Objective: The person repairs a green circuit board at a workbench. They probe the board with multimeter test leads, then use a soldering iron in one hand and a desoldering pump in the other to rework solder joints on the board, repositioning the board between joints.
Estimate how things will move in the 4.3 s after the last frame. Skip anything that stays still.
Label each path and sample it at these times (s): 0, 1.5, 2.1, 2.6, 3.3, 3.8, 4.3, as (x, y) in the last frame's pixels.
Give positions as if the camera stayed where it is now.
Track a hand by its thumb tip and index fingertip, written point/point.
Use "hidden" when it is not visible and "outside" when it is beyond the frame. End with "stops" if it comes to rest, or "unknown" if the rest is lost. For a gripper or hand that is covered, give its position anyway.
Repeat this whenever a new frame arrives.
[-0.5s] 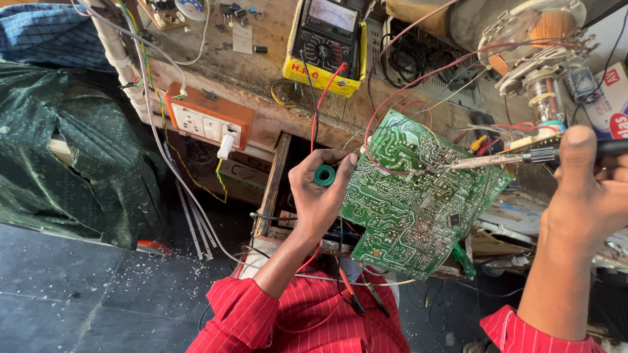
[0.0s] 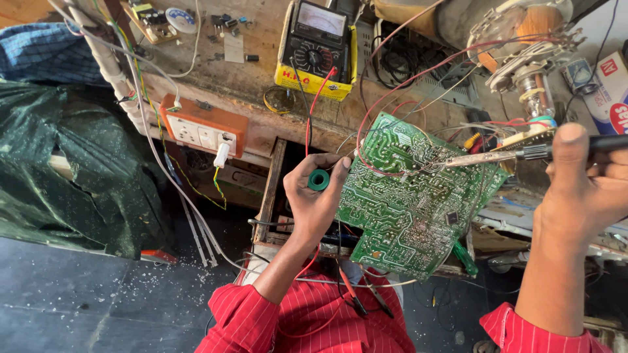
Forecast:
soldering iron with black handle: (538, 152) (495, 225) (481, 221) (480, 223) (486, 223) (567, 201) (490, 123)
left hand: (346, 161)/(342, 161) (329, 158)/(324, 158) (330, 158)/(325, 159) (333, 159)/(328, 159) (334, 159)/(329, 160) (340, 158)/(335, 160) (344, 157)/(339, 160)
right hand: (568, 136)/(572, 149) (506, 234)/(523, 224) (488, 241)/(501, 234) (484, 244)/(499, 238) (491, 242)/(505, 237) (601, 200)/(583, 206) (495, 110)/(515, 107)

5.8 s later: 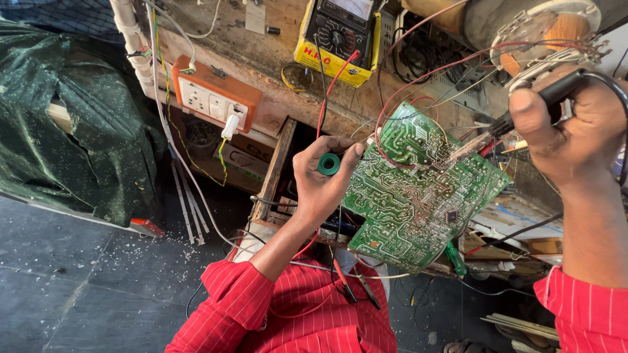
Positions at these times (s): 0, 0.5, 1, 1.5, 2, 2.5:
soldering iron with black handle: (502, 125) (497, 126) (550, 148) (485, 237) (470, 232) (472, 228)
green solder wire spool: (329, 164) (328, 164) (327, 165) (318, 164) (313, 163) (313, 164)
left hand: (360, 146)/(355, 148) (359, 146)/(353, 149) (358, 147)/(352, 149) (344, 146)/(341, 148) (338, 146)/(334, 148) (337, 147)/(334, 149)
right hand: (519, 109)/(536, 117) (504, 104)/(523, 117) (578, 137)/(572, 148) (518, 249)/(505, 260) (498, 245)/(478, 247) (498, 241)/(477, 241)

